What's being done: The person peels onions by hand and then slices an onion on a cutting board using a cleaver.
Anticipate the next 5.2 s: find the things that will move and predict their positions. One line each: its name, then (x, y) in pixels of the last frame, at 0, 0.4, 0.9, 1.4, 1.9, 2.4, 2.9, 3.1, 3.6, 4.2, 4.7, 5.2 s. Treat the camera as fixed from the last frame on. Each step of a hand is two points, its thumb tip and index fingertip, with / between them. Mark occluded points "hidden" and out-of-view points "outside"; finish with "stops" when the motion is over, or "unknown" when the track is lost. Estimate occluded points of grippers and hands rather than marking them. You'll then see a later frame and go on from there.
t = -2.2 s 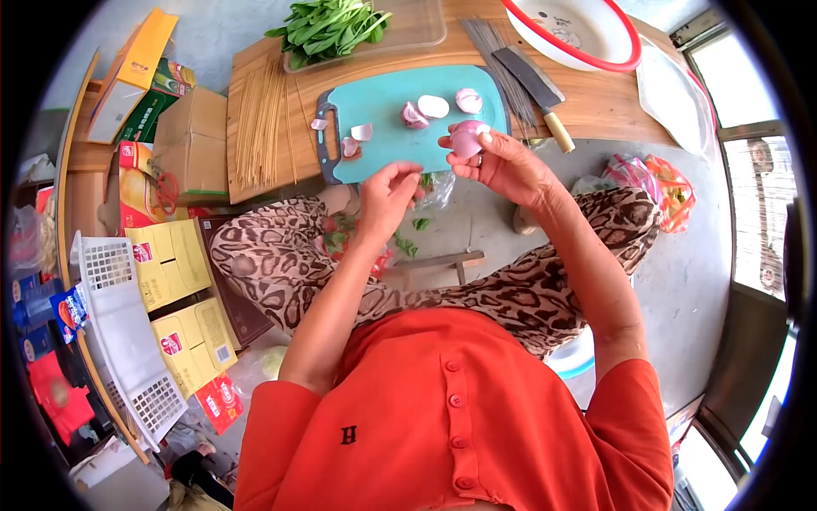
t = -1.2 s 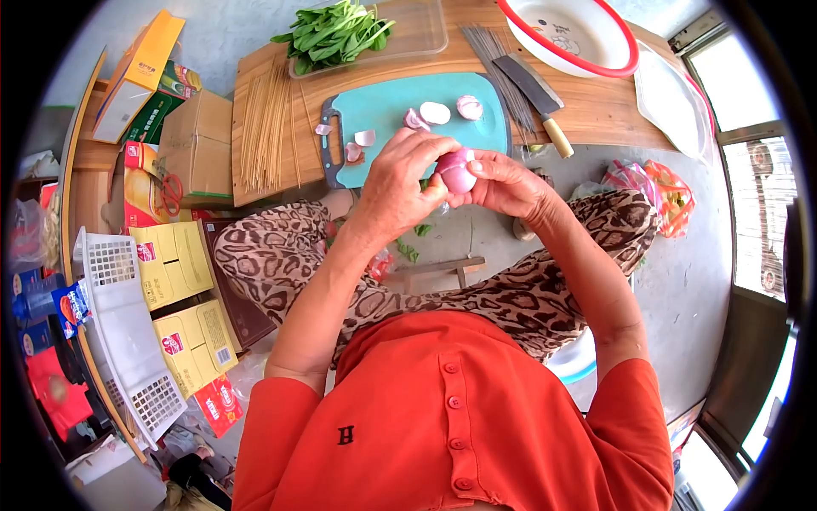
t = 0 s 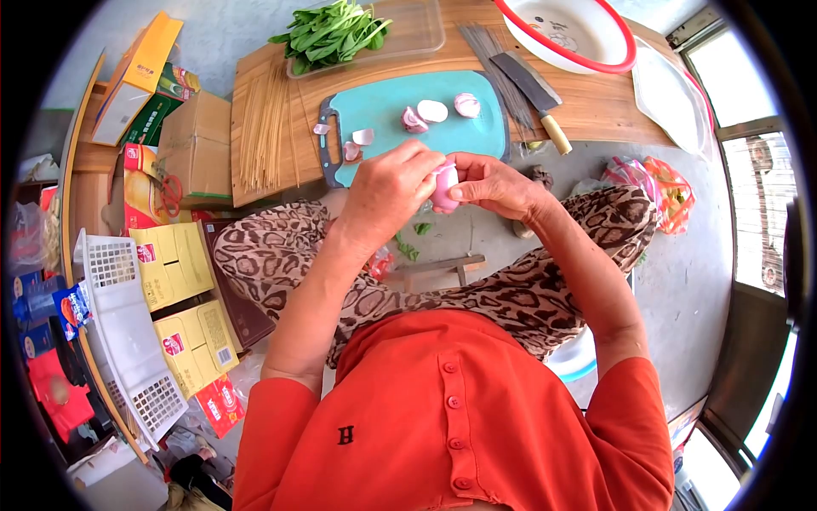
pale pink onion half: (444, 187) (440, 178) (434, 89) (419, 94) stops
purple-skinned onion half: (414, 120) (414, 120) (414, 120) (414, 120) (414, 120) (414, 120) (414, 120) (414, 120) (414, 120) (414, 120) (415, 118) (444, 127)
round pink onion layer: hidden (402, 150) (343, 174) hidden hidden hidden hidden hidden hidden hidden hidden hidden
left hand: (433, 175)/(438, 162) (400, 147)/(401, 140) (353, 175)/(349, 166) (360, 159)/(350, 147) (363, 144)/(352, 129) (414, 218)/(412, 213) (404, 208)/(403, 203) (323, 146)/(320, 141) (319, 128)/(316, 132) (414, 207)/(410, 198) (426, 133)/(406, 103) (455, 151)/(439, 103)
right hand: (449, 193)/(430, 176) (451, 185)/(423, 157) (430, 89)/(432, 79) (429, 97)/(416, 80) (467, 114)/(457, 90) (471, 136)/(464, 117) (475, 137)/(468, 118) (471, 138)/(461, 120) (471, 142)/(466, 124) (479, 136)/(472, 119) (475, 140)/(470, 122) (438, 139)/(433, 115)

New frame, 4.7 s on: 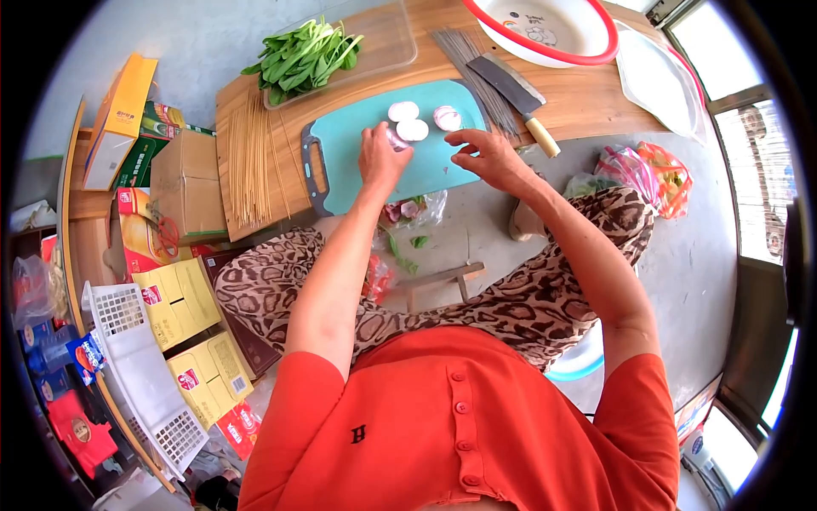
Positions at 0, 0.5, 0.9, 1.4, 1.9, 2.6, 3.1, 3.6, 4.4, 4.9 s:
purple-skinned onion half: (396, 138) (419, 154) (427, 154) (431, 155) (429, 154) (432, 158) (429, 160) (442, 144) (448, 144) (453, 144)
left hand: (408, 152)/(384, 124) (434, 178)/(409, 133) (411, 169)/(405, 159) (407, 163)/(403, 162) (403, 165)/(398, 155) (408, 168)/(403, 169) (403, 163)/(400, 157) (411, 170)/(399, 150) (432, 166)/(429, 152) (435, 161)/(429, 157)
right hand: (456, 159)/(449, 140) (414, 170)/(408, 141) (417, 174)/(423, 137) (418, 176)/(430, 131) (422, 179)/(425, 132) (423, 182)/(430, 134) (427, 180)/(425, 131) (457, 134)/(424, 137) (452, 146)/(437, 141) (453, 143)/(445, 137)

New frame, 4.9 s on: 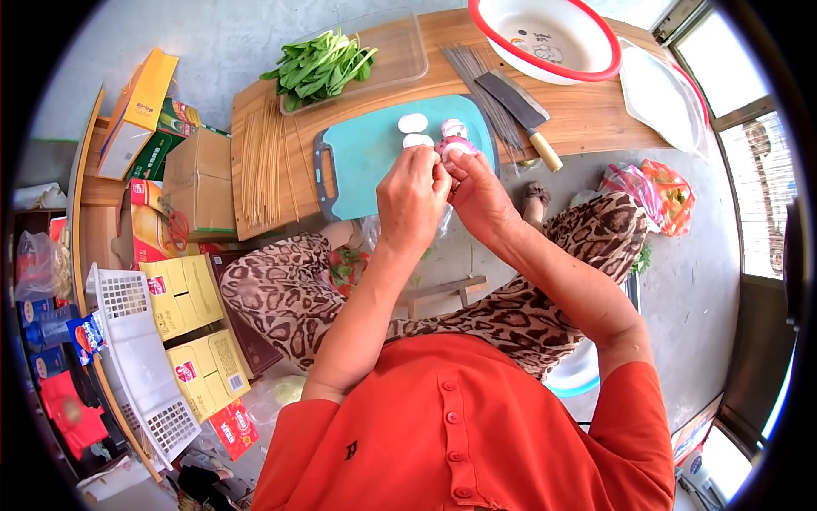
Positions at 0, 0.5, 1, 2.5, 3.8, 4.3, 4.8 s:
purple-skinned onion half: (456, 153) (456, 154) (456, 155) (440, 165) stops
left hand: (439, 168)/(433, 163) (437, 168)/(433, 151) (437, 166)/(433, 160) (425, 170)/(421, 153) (412, 170)/(409, 169) (411, 162)/(410, 160) (411, 161)/(408, 159)
right hand: (456, 152)/(449, 147) (457, 153)/(446, 149) (459, 153)/(451, 147) (452, 155)/(430, 160) (440, 166)/(424, 160) (445, 166)/(425, 165) (445, 167)/(432, 156)

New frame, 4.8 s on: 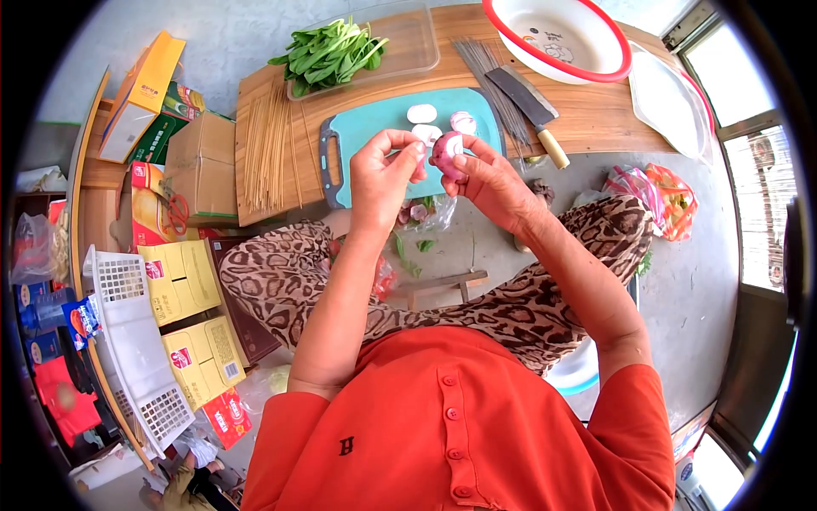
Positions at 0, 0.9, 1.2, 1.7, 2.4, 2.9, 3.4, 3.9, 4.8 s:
left hand: (423, 148)/(419, 146) (433, 150)/(428, 146) (412, 145)/(412, 144) (445, 162)/(435, 146) (425, 153)/(425, 143) (427, 155)/(426, 150) (435, 157)/(430, 154) (403, 161)/(405, 158) (445, 161)/(434, 145)
right hand: (458, 156)/(443, 145) (462, 150)/(439, 149) (467, 150)/(439, 156) (473, 136)/(443, 142) (457, 158)/(439, 133) (443, 175)/(440, 139) (438, 179)/(446, 143) (472, 147)/(443, 141) (471, 149)/(442, 151)

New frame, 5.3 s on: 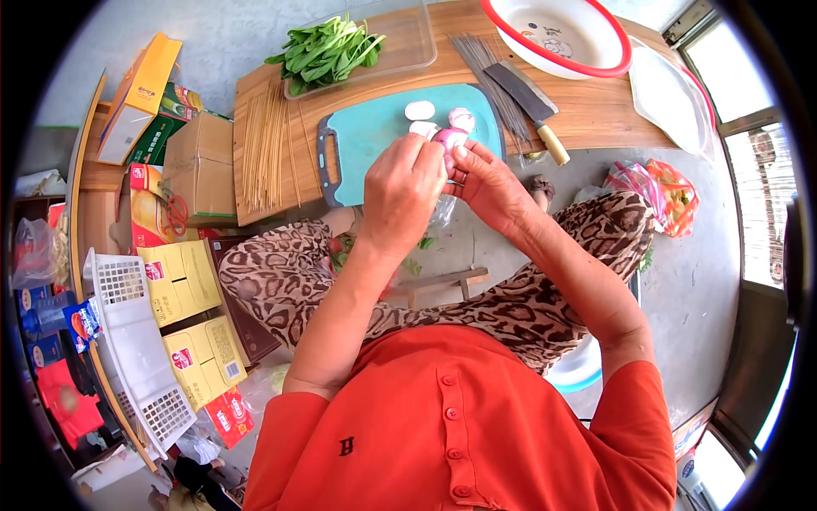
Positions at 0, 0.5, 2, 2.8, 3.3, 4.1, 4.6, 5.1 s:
purple-skinned onion half: (451, 146) (448, 151) (445, 157) (441, 161) (441, 162) (442, 159) (438, 162) (438, 169)
left hand: (436, 160)/(437, 155) (432, 161)/(424, 133) (421, 162)/(419, 157) (424, 167)/(420, 149) (420, 165)/(421, 150) (414, 160)/(413, 153) (421, 171)/(419, 147) (416, 170)/(419, 152)
right hand: (458, 143)/(445, 145) (467, 134)/(435, 147) (460, 150)/(436, 146) (462, 154)/(434, 150) (459, 154)/(435, 152) (459, 154)/(436, 147) (454, 162)/(431, 149) (453, 168)/(433, 155)

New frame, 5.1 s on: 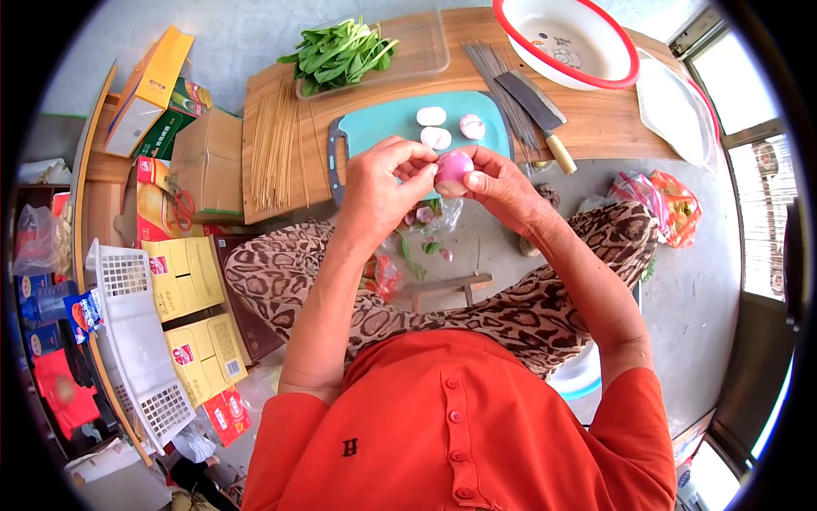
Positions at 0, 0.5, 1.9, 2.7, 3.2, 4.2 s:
purple-skinned onion half: (453, 174) (454, 170) (469, 156) stops
left hand: (432, 174)/(435, 156) (432, 171)/(429, 164) (402, 149)/(404, 146) (442, 170)/(433, 158) stops
right hand: (469, 174)/(447, 160) (469, 172)/(447, 157) (496, 153)/(452, 131) (503, 158)/(451, 133) (497, 161)/(453, 134) (493, 166)/(452, 131)

